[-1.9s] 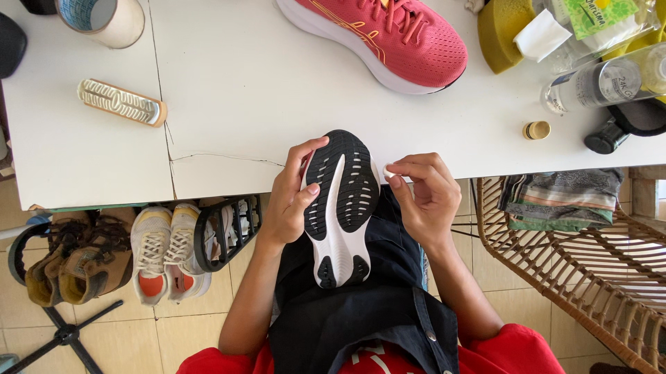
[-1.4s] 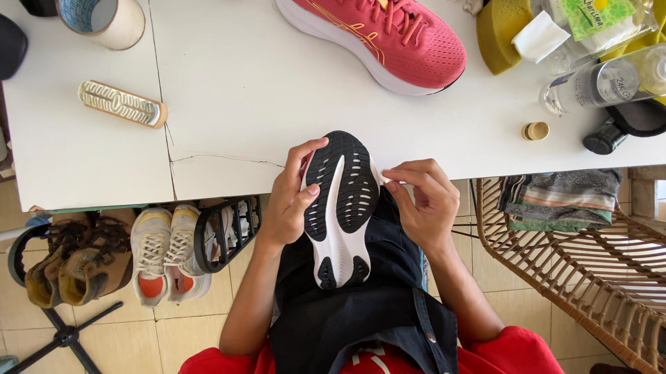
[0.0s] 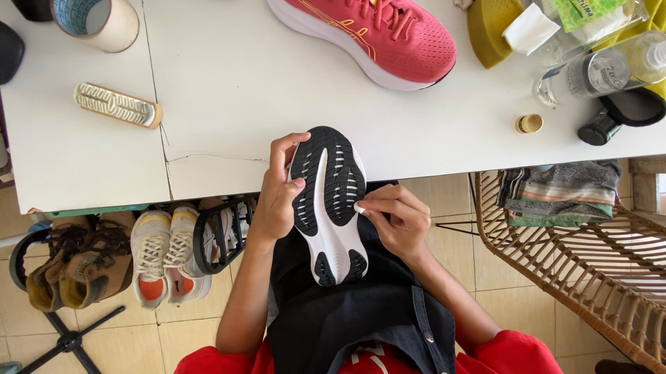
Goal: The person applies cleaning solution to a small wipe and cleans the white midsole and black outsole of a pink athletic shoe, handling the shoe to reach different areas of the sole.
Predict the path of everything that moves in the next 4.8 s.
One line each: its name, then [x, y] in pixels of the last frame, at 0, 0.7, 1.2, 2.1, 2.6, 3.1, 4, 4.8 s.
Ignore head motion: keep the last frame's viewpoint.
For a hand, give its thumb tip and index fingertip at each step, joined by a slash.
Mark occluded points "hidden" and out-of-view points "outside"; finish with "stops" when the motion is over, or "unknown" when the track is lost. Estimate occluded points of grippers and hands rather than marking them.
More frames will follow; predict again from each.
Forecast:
small white wipe: [359, 207] [369, 171] [345, 187] [400, 167] [339, 195] [360, 188] [362, 182] [357, 148]
left hand: [302, 178]/[306, 136] [308, 178]/[314, 139] [309, 177]/[314, 137] [313, 177]/[319, 138] [311, 177]/[316, 137] [313, 174]/[317, 139] [320, 179]/[322, 141] [308, 183]/[311, 145]
right hand: [361, 204]/[362, 204] [377, 170]/[373, 171] [352, 184]/[350, 187] [406, 167]/[400, 167] [344, 192]/[343, 196] [366, 185]/[366, 192] [369, 181]/[370, 185] [358, 150]/[356, 145]

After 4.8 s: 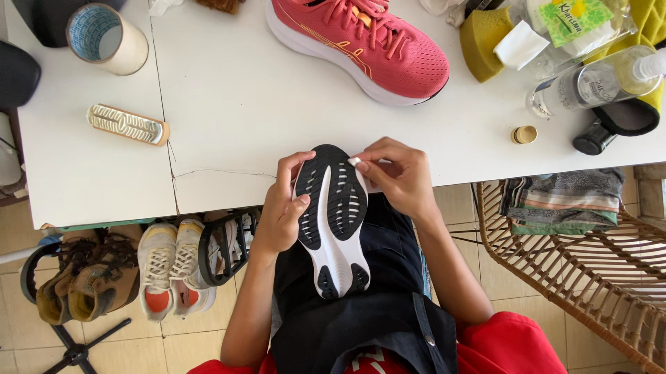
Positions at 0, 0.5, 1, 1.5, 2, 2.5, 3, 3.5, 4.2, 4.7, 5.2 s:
small white wipe: [355, 161] [357, 163] [348, 188] [312, 215] [307, 221] [306, 219] [352, 192] [354, 197] [377, 201] [374, 193] [323, 183]
left hand: [308, 196]/[311, 159] [296, 190]/[312, 141] [306, 161]/[316, 150] [315, 157]/[334, 146] [312, 158]/[330, 147] [311, 161]/[330, 147] [300, 163]/[311, 149] [352, 211]/[351, 200] [372, 202]/[371, 198] [369, 196]/[366, 195] [317, 185]/[312, 184]
right hand: [356, 163]/[354, 159] [360, 165]/[359, 160] [349, 190]/[349, 182] [320, 209]/[314, 216] [315, 217]/[310, 224] [313, 219]/[312, 221] [360, 189]/[355, 187] [360, 195]/[360, 192] [380, 201]/[379, 197] [373, 196]/[373, 189] [335, 244]/[355, 205]

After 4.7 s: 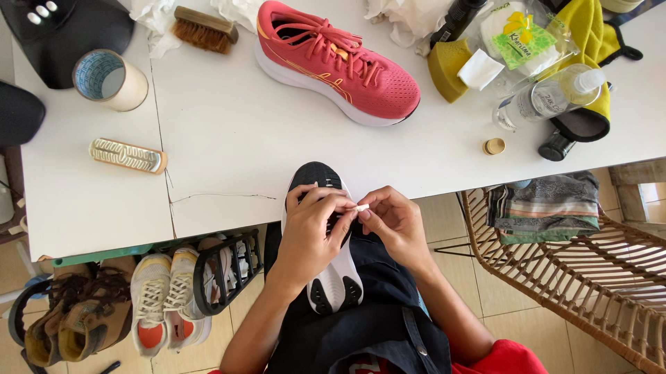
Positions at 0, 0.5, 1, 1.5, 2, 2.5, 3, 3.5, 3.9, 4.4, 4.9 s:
pink athletic shoe with black and white sole: [326, 239] [321, 237] [278, 187] [279, 130] stops
small white wipe: [361, 208] [313, 201] [317, 147] [396, 139] [415, 57] [400, 50] [395, 59] [395, 95] [365, 155] [334, 227] [329, 215]
pink athletic shoe with white midsole: [335, 66] [335, 66] [335, 66] [335, 66] [315, 31] stops
thin metal pick: hidden hidden hidden hidden hidden hidden [402, 108] [420, 106] [376, 164] hidden hidden
left hand: [356, 210]/[353, 210] [308, 203]/[303, 202] [313, 152]/[309, 147] [389, 146]/[391, 141] [413, 59]/[410, 60] [398, 50]/[396, 53] [402, 66]/[397, 63] [401, 107]/[394, 104] [355, 146]/[351, 136] [333, 233]/[328, 220] [329, 224]/[326, 208]
right hand: [361, 211]/[360, 205] [328, 259]/[345, 222] [302, 194]/[298, 178] [411, 138]/[415, 124] [414, 71]/[421, 49] [400, 72]/[402, 52] [406, 120]/[406, 110] [420, 95]/[401, 92] [361, 161]/[367, 155] [358, 232]/[347, 219] [350, 223]/[332, 216]

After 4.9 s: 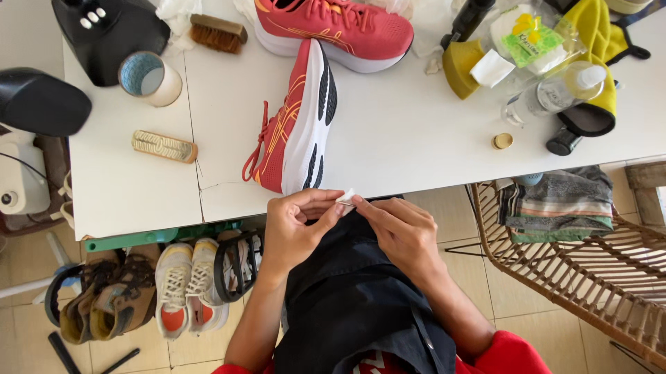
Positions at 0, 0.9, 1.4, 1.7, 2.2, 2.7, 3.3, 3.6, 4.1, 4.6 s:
pink athletic shoe with black and white sole: [299, 123] [299, 123] [303, 120] [329, 156] [349, 206] [328, 223] [335, 228] [336, 225] stops
small white wipe: [347, 198] [348, 195] [355, 184] [358, 161] [372, 187] [334, 221] [328, 168] [328, 166] [337, 156] [330, 162]
left hand: [346, 206]/[344, 193] [349, 203]/[344, 196] [330, 167]/[290, 122] [342, 187]/[299, 154] [321, 168]/[321, 131] [294, 176]/[312, 149] [315, 168]/[334, 147] [316, 162]/[335, 146] stops
right hand: [366, 207]/[350, 198] [351, 199]/[344, 203] [351, 183]/[349, 178] [358, 163]/[355, 152] [370, 190]/[368, 179] [333, 227]/[330, 220] [343, 163]/[336, 169] [345, 151]/[340, 166] [353, 147]/[341, 155] [347, 149]/[343, 163]

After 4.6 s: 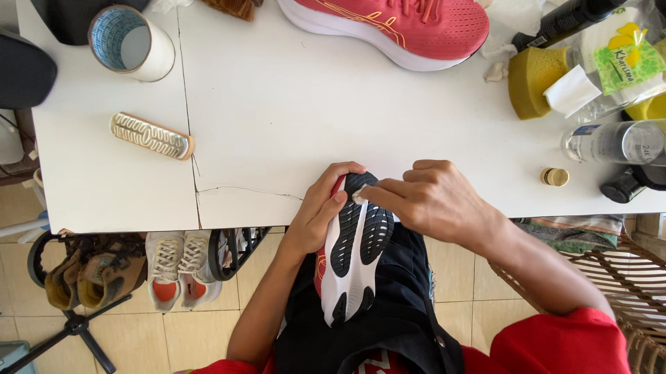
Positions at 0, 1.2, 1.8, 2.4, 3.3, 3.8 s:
pink athletic shoe with black and white sole: [352, 247] [356, 268] [356, 265] [358, 270] [360, 271] [365, 271]
small white wipe: [359, 195] [359, 218] [364, 222] [370, 227] [362, 258] [365, 258]
left hand: [341, 190]/[363, 169] [341, 199]/[368, 180] [345, 199]/[370, 181] [346, 202]/[370, 185] [351, 211]/[370, 186] [356, 208]/[371, 190]
right hand: [382, 184]/[375, 198] [385, 209]/[371, 218] [382, 216]/[376, 223] [393, 221]/[382, 228] [389, 256]/[374, 260] [402, 266]/[374, 259]

